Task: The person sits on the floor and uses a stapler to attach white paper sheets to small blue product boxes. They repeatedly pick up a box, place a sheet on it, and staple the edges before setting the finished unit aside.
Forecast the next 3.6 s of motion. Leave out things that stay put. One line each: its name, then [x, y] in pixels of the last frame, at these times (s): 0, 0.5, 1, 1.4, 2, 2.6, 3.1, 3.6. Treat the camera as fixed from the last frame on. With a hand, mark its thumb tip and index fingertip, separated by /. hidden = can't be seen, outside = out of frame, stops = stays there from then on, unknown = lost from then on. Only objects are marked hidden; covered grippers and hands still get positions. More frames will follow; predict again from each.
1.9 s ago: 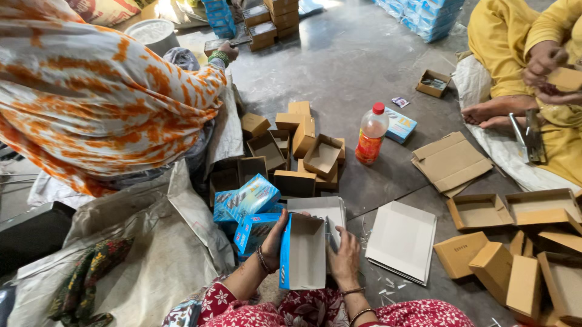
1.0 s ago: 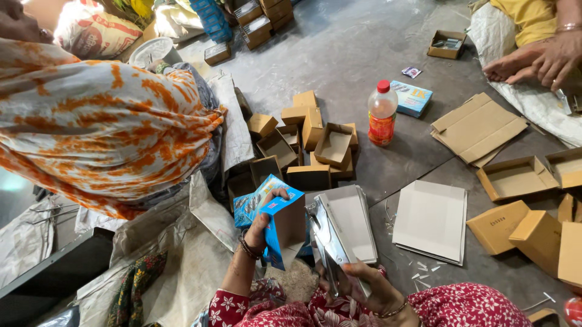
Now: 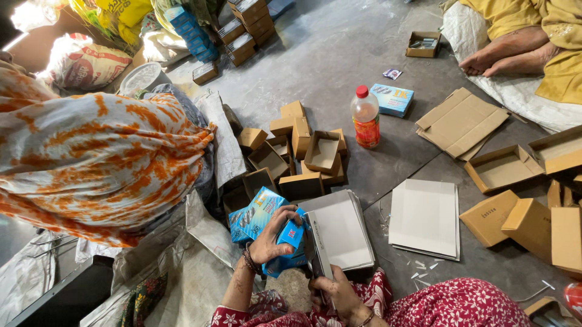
metal plier stapler: [318, 254] [311, 263] [313, 264] [361, 234] [351, 225] [351, 231] stops
blue product box: [287, 243] [281, 242] [275, 235] [232, 214] [228, 204] stops
blue and white folding box: [339, 232] [339, 232] [339, 232] [339, 232] [326, 229] [327, 240] [329, 236] [301, 218]
left hand: [292, 254]/[297, 223] [280, 248]/[297, 220] [285, 244]/[292, 215] [318, 240]/[314, 223] [333, 260]/[321, 228] [329, 266]/[319, 231] [341, 253]/[331, 216] [290, 208]/[288, 201]
right hand: [315, 283]/[314, 271] [325, 301]/[306, 278] [312, 292]/[308, 269] [345, 246]/[347, 241] [342, 247]/[362, 235] [344, 252]/[363, 235] [345, 250]/[366, 237] [347, 256]/[369, 233]

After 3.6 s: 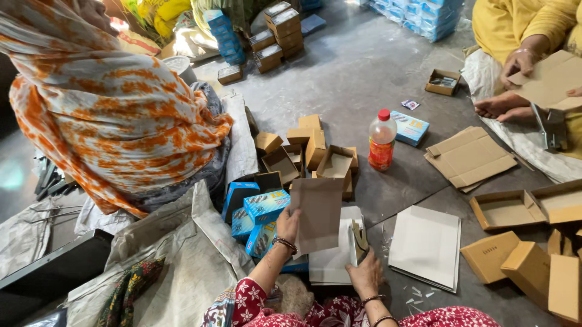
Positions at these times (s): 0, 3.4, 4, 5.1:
metal plier stapler: [357, 243] [350, 234] stops
blue and white folding box: [316, 215] [392, 259] [384, 275] [331, 259]
left hand: [299, 209]/[298, 203] [335, 237]/[330, 220] [329, 246]/[326, 229] [328, 219]/[335, 228]

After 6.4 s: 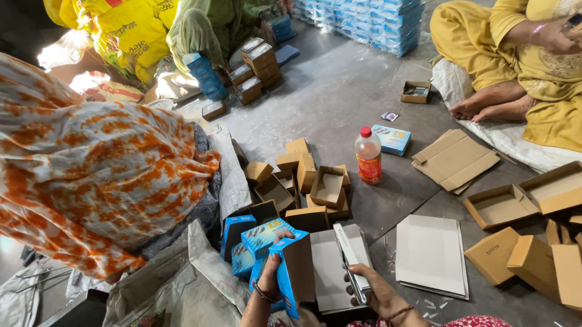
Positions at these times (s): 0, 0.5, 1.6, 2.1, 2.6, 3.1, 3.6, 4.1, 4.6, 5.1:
metal plier stapler: [351, 263] [338, 285] [327, 284] [324, 295] [320, 300] [323, 298] [345, 261] [345, 258] [344, 253] [344, 253]
blue and white folding box: [293, 272] [293, 271] [296, 277] [289, 282] [289, 280] [296, 281] [287, 229] [341, 263] [330, 288] [331, 301]
left hand: [274, 256]/[292, 240] [287, 269]/[299, 241] [304, 283]/[306, 253] [296, 281]/[311, 247] [291, 275]/[310, 248] [299, 275]/[317, 247] [274, 243]/[248, 207] [322, 273]/[315, 240] [315, 256]/[316, 248] [306, 257]/[333, 267]
right hand: [351, 273]/[350, 273] [351, 305]/[332, 307] [335, 323]/[332, 307] outside/[326, 307] outside/[328, 311] [319, 326]/[318, 301] [343, 288]/[358, 253] [364, 250]/[358, 235] [339, 265]/[344, 251] [336, 263]/[336, 258]

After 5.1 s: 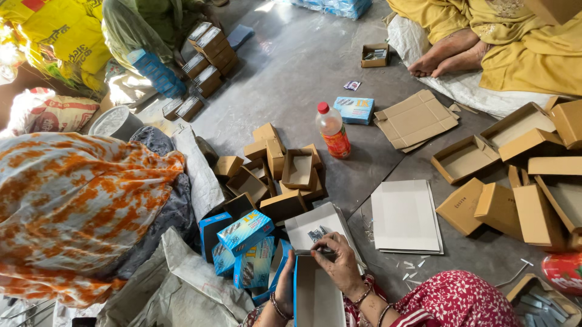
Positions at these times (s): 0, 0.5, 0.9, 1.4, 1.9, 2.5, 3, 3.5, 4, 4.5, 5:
metal plier stapler: [321, 239] [325, 247] [305, 255] [308, 268] [308, 267] [301, 281] [300, 284] [297, 285] [348, 239] [339, 239] [339, 239]
blue and white folding box: [316, 289] [286, 270] [261, 260] [266, 265] [270, 267] [263, 272] [265, 271] [265, 274] [222, 241] stops
blue and white folding box: [321, 234] [321, 234] [321, 234] [321, 234] [321, 234] [321, 234] [321, 234] [321, 234] [321, 234] [312, 253] [313, 249]
left hand: [287, 249]/[316, 255] [244, 243]/[274, 234] [246, 256]/[260, 233] [259, 263]/[268, 239] [275, 270]/[276, 239] [263, 269]/[278, 236] [259, 274]/[280, 238] [265, 274]/[278, 237] [324, 277]/[322, 255] [318, 272]/[301, 241] [315, 258]/[300, 228]
right hand: [316, 251]/[316, 246] [332, 279]/[341, 244] [329, 290]/[317, 274] [318, 282]/[305, 286] [315, 295]/[308, 277] [328, 314]/[307, 292] [325, 318]/[300, 296] [309, 317]/[303, 296] [339, 258]/[347, 254] [337, 266]/[355, 249] [336, 266]/[354, 248]

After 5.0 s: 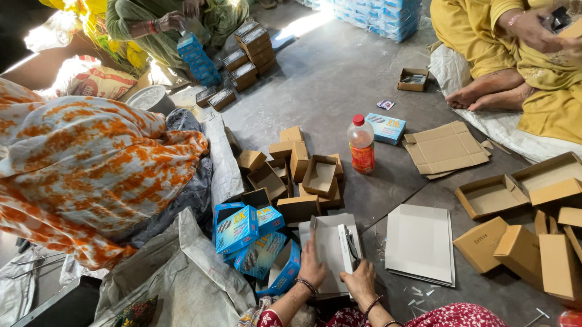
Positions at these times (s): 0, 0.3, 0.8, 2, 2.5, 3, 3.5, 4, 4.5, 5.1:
metal plier stapler: [348, 250] [350, 248] hidden [340, 244] [335, 253] [336, 261] [327, 271] [317, 273] [311, 285] [306, 291]
blue and white folding box: [329, 253] [314, 233] [331, 261] [338, 291] [310, 271] [283, 255] [290, 258] [291, 259] [278, 270] [280, 267]
left hand: [322, 264]/[312, 232] [296, 232]/[295, 224] [303, 253]/[296, 226] [318, 248]/[336, 244] [280, 234]/[300, 228] [267, 252]/[284, 230] [286, 264]/[294, 235] [296, 271]/[299, 241] [280, 266]/[298, 240] [279, 268]/[301, 242]
right hand: [342, 276]/[362, 262] [343, 275]/[364, 258] [364, 241]/[355, 230] [338, 252]/[338, 247] [335, 289]/[351, 248] [351, 284]/[325, 276] [333, 289]/[320, 288] [320, 314]/[320, 304] [336, 322]/[316, 295] [309, 323]/[315, 297]

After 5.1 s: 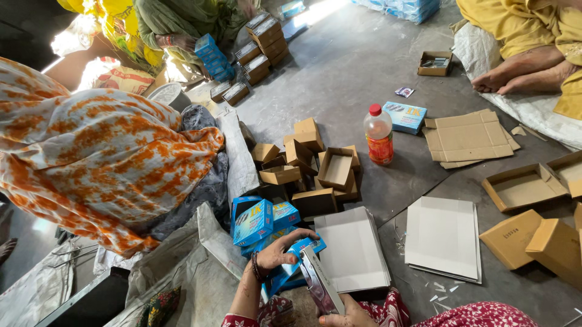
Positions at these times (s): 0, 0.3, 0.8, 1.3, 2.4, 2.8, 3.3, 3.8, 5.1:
metal plier stapler: [320, 284] [341, 251] hidden hidden [352, 242] [355, 253] [340, 263] [336, 267] [323, 279]
blue and white folding box: [293, 263] [292, 236] [342, 236] [341, 264] [334, 285] [320, 268] [291, 254] [295, 260] [280, 253]
left hand: [293, 263]/[314, 236] [281, 242]/[278, 200] [328, 267]/[300, 217] [332, 267]/[327, 231] [313, 243]/[340, 251] [288, 234]/[314, 229] [276, 247]/[294, 225] [293, 259]/[304, 234] [289, 255]/[295, 223]
right hand: [324, 317]/[329, 290] [342, 285]/[353, 253] [370, 239]/[375, 225] [362, 239]/[349, 243] [350, 251]/[352, 242] [354, 288]/[372, 254] [368, 303]/[345, 278] [348, 292]/[330, 281] [329, 309]/[318, 292]

